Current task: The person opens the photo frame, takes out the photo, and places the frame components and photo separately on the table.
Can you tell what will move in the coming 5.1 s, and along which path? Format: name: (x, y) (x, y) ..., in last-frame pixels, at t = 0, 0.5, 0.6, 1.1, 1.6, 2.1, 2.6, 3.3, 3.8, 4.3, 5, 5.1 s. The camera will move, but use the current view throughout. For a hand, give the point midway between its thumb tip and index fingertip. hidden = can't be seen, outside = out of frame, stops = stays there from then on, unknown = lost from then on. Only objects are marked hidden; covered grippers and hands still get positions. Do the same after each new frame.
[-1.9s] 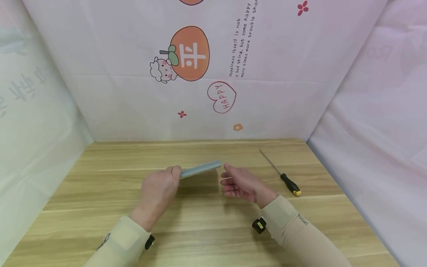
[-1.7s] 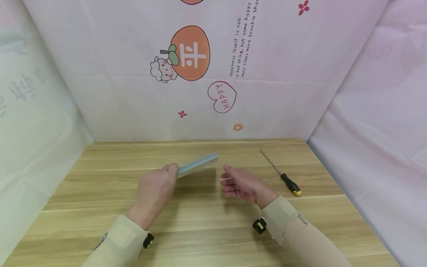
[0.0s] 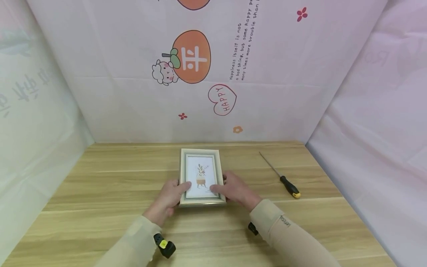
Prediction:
left hand: (195, 185) (196, 186) (195, 186) (194, 183) (192, 184) (190, 189) (189, 188) (190, 192) (191, 192) (191, 191) (189, 186) (186, 185)

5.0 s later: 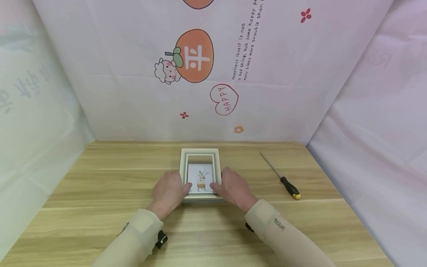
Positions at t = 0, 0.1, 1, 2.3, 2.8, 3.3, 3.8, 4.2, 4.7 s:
cream photo frame: (201, 174) (199, 172) (160, 165) (142, 175) stops
left hand: (190, 186) (187, 184) (146, 180) (128, 187) (128, 186) (146, 176) (178, 180) (194, 192) (196, 195)

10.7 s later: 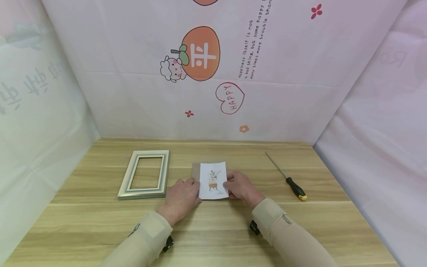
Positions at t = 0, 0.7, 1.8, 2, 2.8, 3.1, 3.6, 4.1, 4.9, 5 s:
white plant photo: (213, 181) (216, 181) (220, 181) (221, 182) (225, 182) (226, 181) (228, 181) (230, 181) (235, 179) (235, 179)
right hand: (228, 182) (230, 182) (235, 182) (236, 182) (241, 182) (243, 182) (245, 181) (246, 181) (250, 178) (250, 177)

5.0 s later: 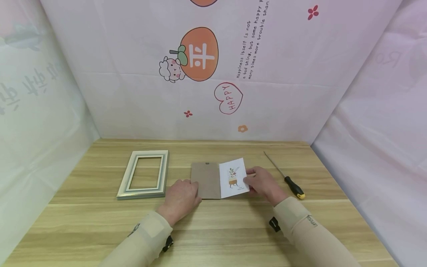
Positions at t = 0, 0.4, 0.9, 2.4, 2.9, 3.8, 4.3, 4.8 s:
white plant photo: (234, 178) (234, 176) (228, 173) (207, 177) stops
right hand: (249, 177) (249, 172) (243, 168) (223, 178) (222, 182) (221, 183) (217, 185) (217, 186)

